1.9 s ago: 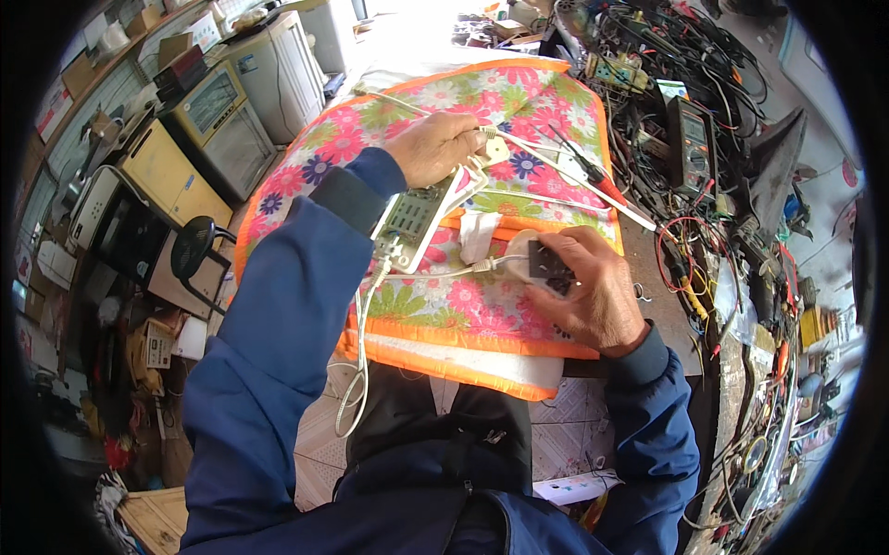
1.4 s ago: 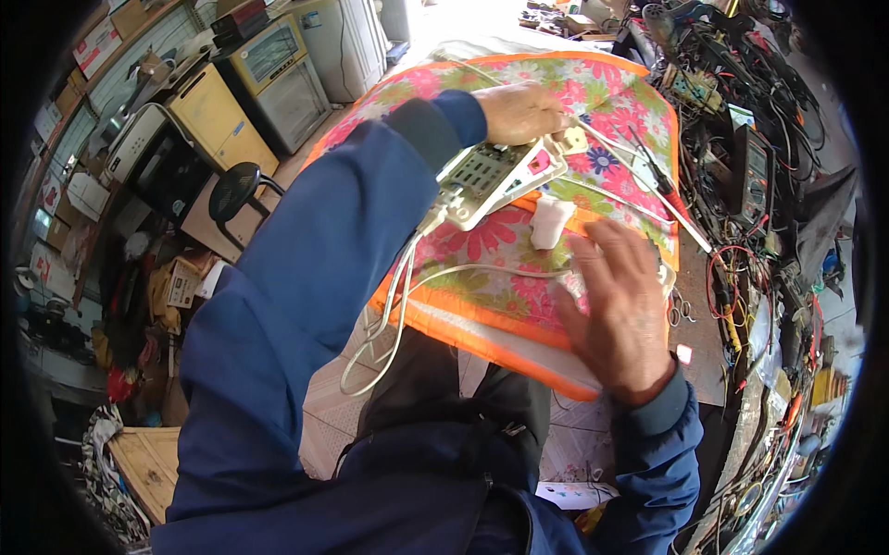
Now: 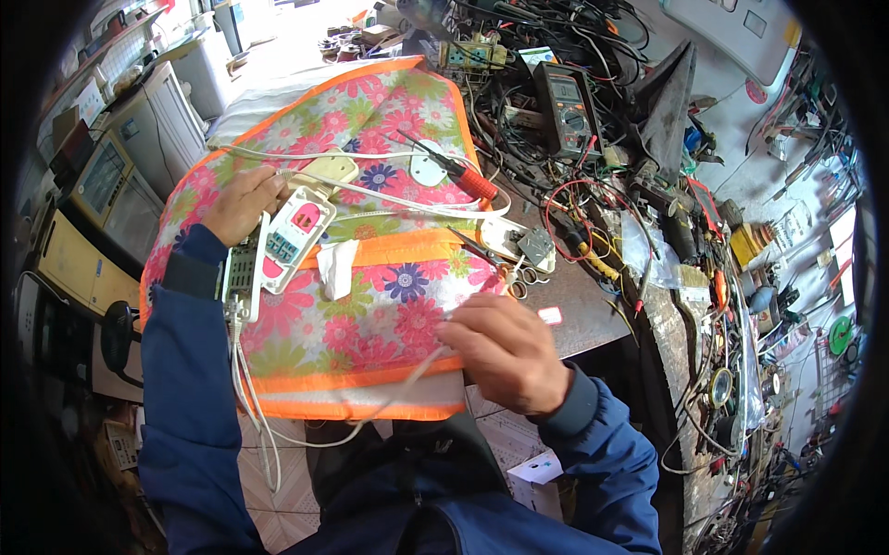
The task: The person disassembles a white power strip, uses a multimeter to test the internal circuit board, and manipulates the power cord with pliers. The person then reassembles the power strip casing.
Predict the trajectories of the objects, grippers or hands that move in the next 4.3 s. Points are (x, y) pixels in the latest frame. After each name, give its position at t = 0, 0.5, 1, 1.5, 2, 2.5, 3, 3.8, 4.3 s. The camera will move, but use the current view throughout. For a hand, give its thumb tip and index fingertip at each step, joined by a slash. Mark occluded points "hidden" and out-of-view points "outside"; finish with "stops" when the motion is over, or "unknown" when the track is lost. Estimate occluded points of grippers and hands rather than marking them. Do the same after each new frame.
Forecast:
open white casing with green circuit board: (243, 273) (243, 275) (249, 276) (269, 271) stops
white and pink controller front cover: (293, 239) (293, 239) (293, 239) (293, 239) (317, 237) (310, 211) (279, 210) (300, 224) (300, 224)
cream plastic back cover: (326, 172) (326, 172) (326, 172) (326, 172) (326, 172) (326, 172) (330, 218) (347, 235) (356, 251)
white power cord with ribbed strain relief: (364, 191) (366, 194) (365, 190) (359, 182) (360, 179) (368, 179) (358, 174) (362, 181) (372, 186)
right hand: (464, 350)/(450, 325) (669, 246)/(663, 230) (631, 198)/(629, 182) (379, 297)/(357, 260) (346, 310)/(359, 302) (343, 274)/(346, 265) (383, 216)/(385, 214) (531, 108)/(516, 118) (608, 89)/(579, 100)

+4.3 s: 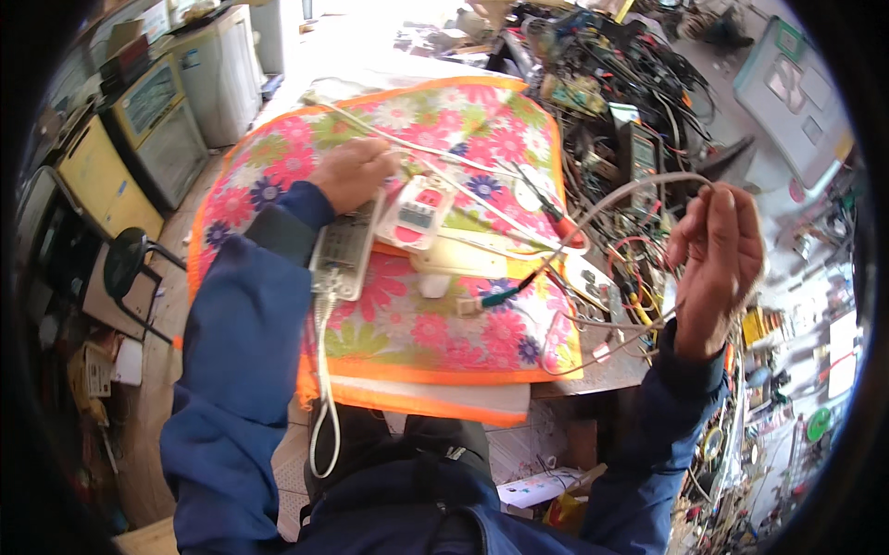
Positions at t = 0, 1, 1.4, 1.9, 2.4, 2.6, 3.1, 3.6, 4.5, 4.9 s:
small white controller with black circuit board and cord: (589, 286) (588, 271) (639, 255) (571, 298) (626, 116) stops
open white casing with green circuit board: (346, 248) (330, 250) (331, 248) (332, 252) (329, 258) (329, 257) (347, 258) (342, 265) (348, 270) (346, 254)
white power cord with ribbed strain relief: (469, 193) (453, 196) (461, 202) (461, 213) (461, 218) (472, 218) (464, 201) (458, 199) (451, 182) (477, 176)
left hand: (388, 163)/(379, 170) (384, 158)/(370, 178) (381, 161)/(364, 176) (378, 172)/(365, 179) (378, 170)/(363, 180) (382, 169)/(369, 180) (400, 168)/(390, 171) (407, 178)/(392, 179) (421, 172)/(426, 167) (361, 154)/(357, 152)
right hand: (723, 191)/(699, 189) (610, 294)/(608, 273) (671, 273)/(668, 263) (638, 298)/(625, 273) (755, 111)/(755, 99) (568, 202)/(571, 187) (504, 194)/(505, 192) (487, 229)/(487, 209) (440, 198)/(439, 166) (487, 191)/(480, 185)

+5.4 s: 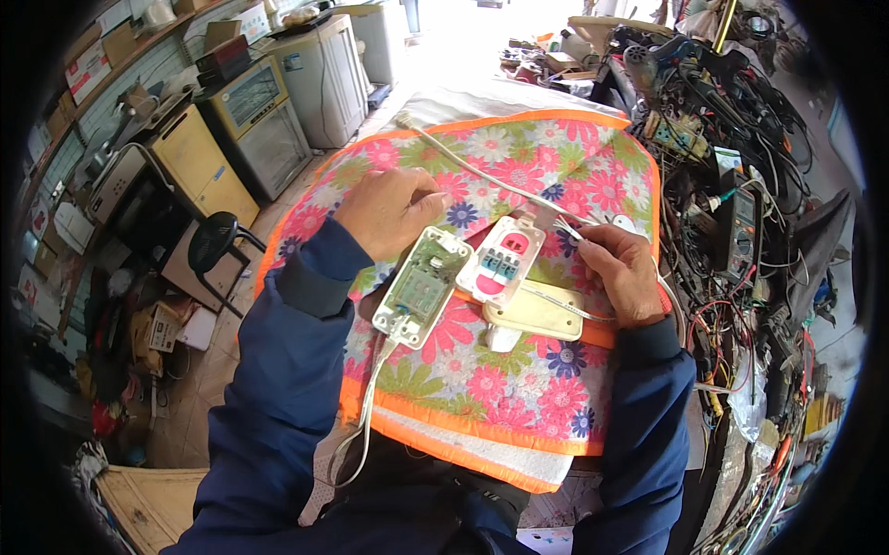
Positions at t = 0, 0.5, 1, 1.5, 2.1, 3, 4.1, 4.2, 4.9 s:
open white casing with green circuit board: (422, 287) (429, 275) (400, 241) (471, 356) (493, 330) (486, 344) stops
white and pink controller front cover: (501, 261) (501, 261) (501, 261) (501, 261) (513, 238) hidden (510, 248) stops
cream plastic back cover: (535, 309) (535, 309) (528, 304) (541, 293) (545, 266) (548, 275) stops
white power cord with ribbed strain relief: (569, 229) (568, 246) (554, 287) (554, 275) (573, 253) (571, 254) (583, 229) (575, 235) (594, 211)
left hand: (438, 203)/(427, 200) (436, 327)/(404, 230) (396, 278)/(387, 202) (436, 392)/(496, 315) (462, 355)/(512, 298) (550, 260)/(565, 241) (540, 221)/(551, 208) (538, 224)/(554, 209) (563, 213)/(582, 204)
right hand: (582, 246)/(572, 239) (553, 275)/(557, 261) (539, 333)/(546, 282) (538, 320)/(552, 283) (554, 293)/(566, 250) (578, 275)/(574, 258) (589, 240)/(589, 238) (575, 246)/(575, 249) (607, 223)/(600, 228)

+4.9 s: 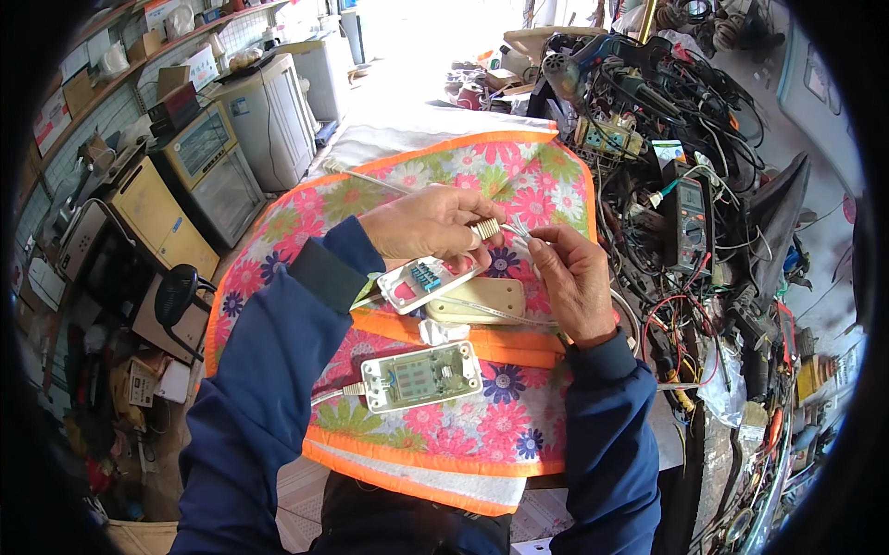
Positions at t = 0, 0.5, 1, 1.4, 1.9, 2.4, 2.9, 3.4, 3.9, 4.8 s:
white power cord with ribbed strain relief: (517, 232) (513, 238) (507, 246) (505, 255) (503, 266) (501, 267) (500, 270) (508, 264) (512, 258) (509, 264)
left hand: (481, 239)/(504, 226) (482, 246)/(502, 235) (485, 251)/(502, 241) (484, 256)/(501, 247) (482, 266)/(501, 261) (482, 268)/(498, 266) (482, 270)/(497, 267) (488, 260)/(498, 257) (494, 265)/(502, 251) (485, 265)/(495, 254)
right hand: (531, 242)/(527, 247) (521, 251)/(515, 250) (514, 257)/(510, 256) (513, 266)/(510, 268) (512, 275)/(510, 274) (513, 279)/(508, 274) (514, 280)/(508, 283) (512, 274)/(513, 274) (514, 269)/(513, 266) (515, 278)/(513, 280)

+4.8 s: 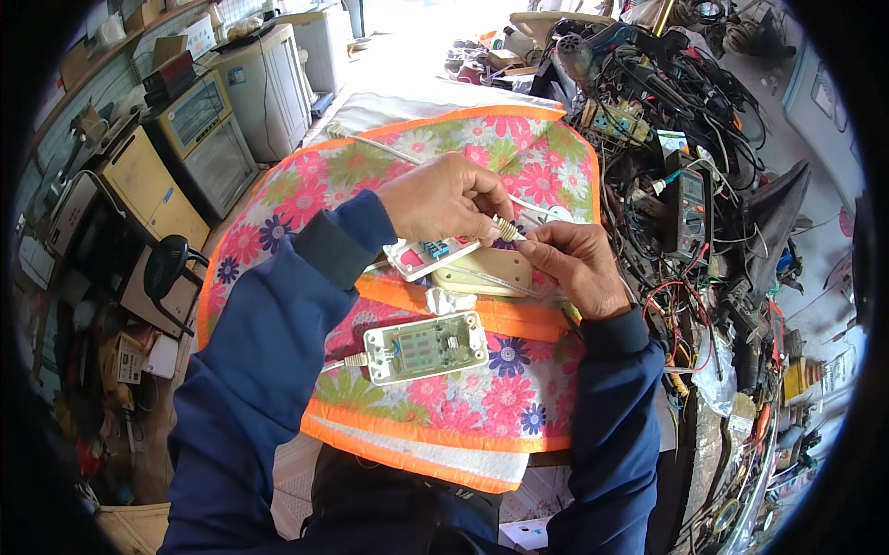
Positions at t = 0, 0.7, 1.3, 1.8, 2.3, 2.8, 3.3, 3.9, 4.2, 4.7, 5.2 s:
white power cord with ribbed strain relief: (518, 237) (531, 234) (551, 227) (541, 218) (546, 225) (544, 231) (532, 236) (534, 240) (535, 233) (540, 222) (572, 235)
left hand: (496, 236)/(505, 226) (499, 235)/(512, 219) (499, 224)/(514, 209) (492, 218)/(507, 199) (497, 224)/(509, 211) (501, 233)/(512, 218) (503, 241)/(510, 221) (508, 215)/(510, 208) (509, 202)/(510, 194) (428, 342)/(420, 296) (409, 376)/(425, 316)
right hand: (524, 251)/(521, 254) (527, 245)/(524, 249) (532, 239)/(528, 244) (530, 234)/(528, 225) (526, 236)/(526, 225) (528, 246)/(526, 244) (522, 254)/(523, 218) (523, 237)/(523, 238) (537, 244)/(535, 248) (544, 236)/(548, 236) (573, 224)/(581, 232)

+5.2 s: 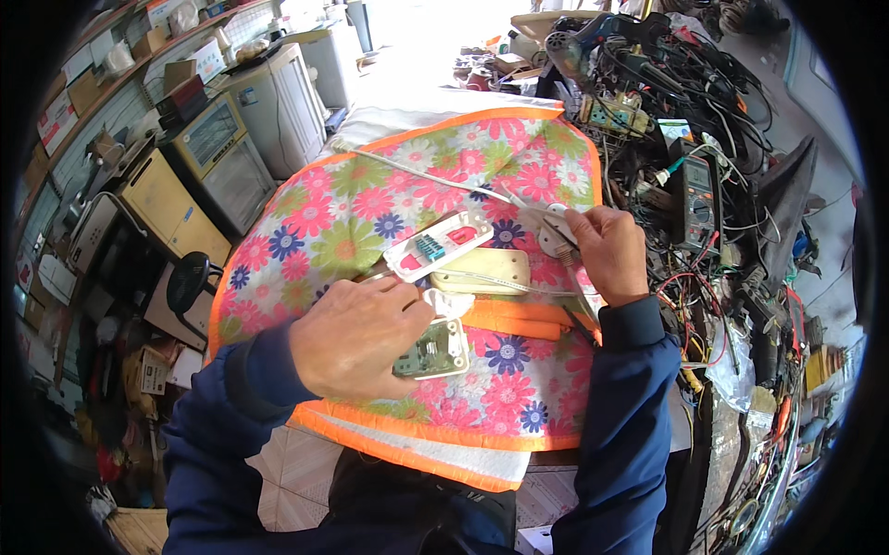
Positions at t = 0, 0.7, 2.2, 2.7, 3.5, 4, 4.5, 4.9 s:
open white casing with green circuit board: (420, 352) (432, 359) (429, 367) (428, 361) (477, 286) (472, 291) stops
white power cord with ribbed strain relief: (558, 229) (539, 223) stops
red-handled screwdriver: (588, 291) (615, 282) (557, 274) (554, 275) hidden hidden hidden hidden
left hand: (411, 375)/(424, 317) (435, 381)/(446, 320) (461, 358)/(470, 337) (419, 396)/(423, 321) (475, 327)/(471, 265) (477, 329)/(476, 247) (473, 321)/(486, 264) (465, 309)/(478, 261)
right hand: (572, 220)/(582, 228) (610, 269)/(614, 260) (564, 235)/(579, 205) (562, 238)/(578, 205) (547, 251)/(541, 263) (517, 277)/(499, 266) (513, 277)/(500, 277) (513, 276)/(498, 277)

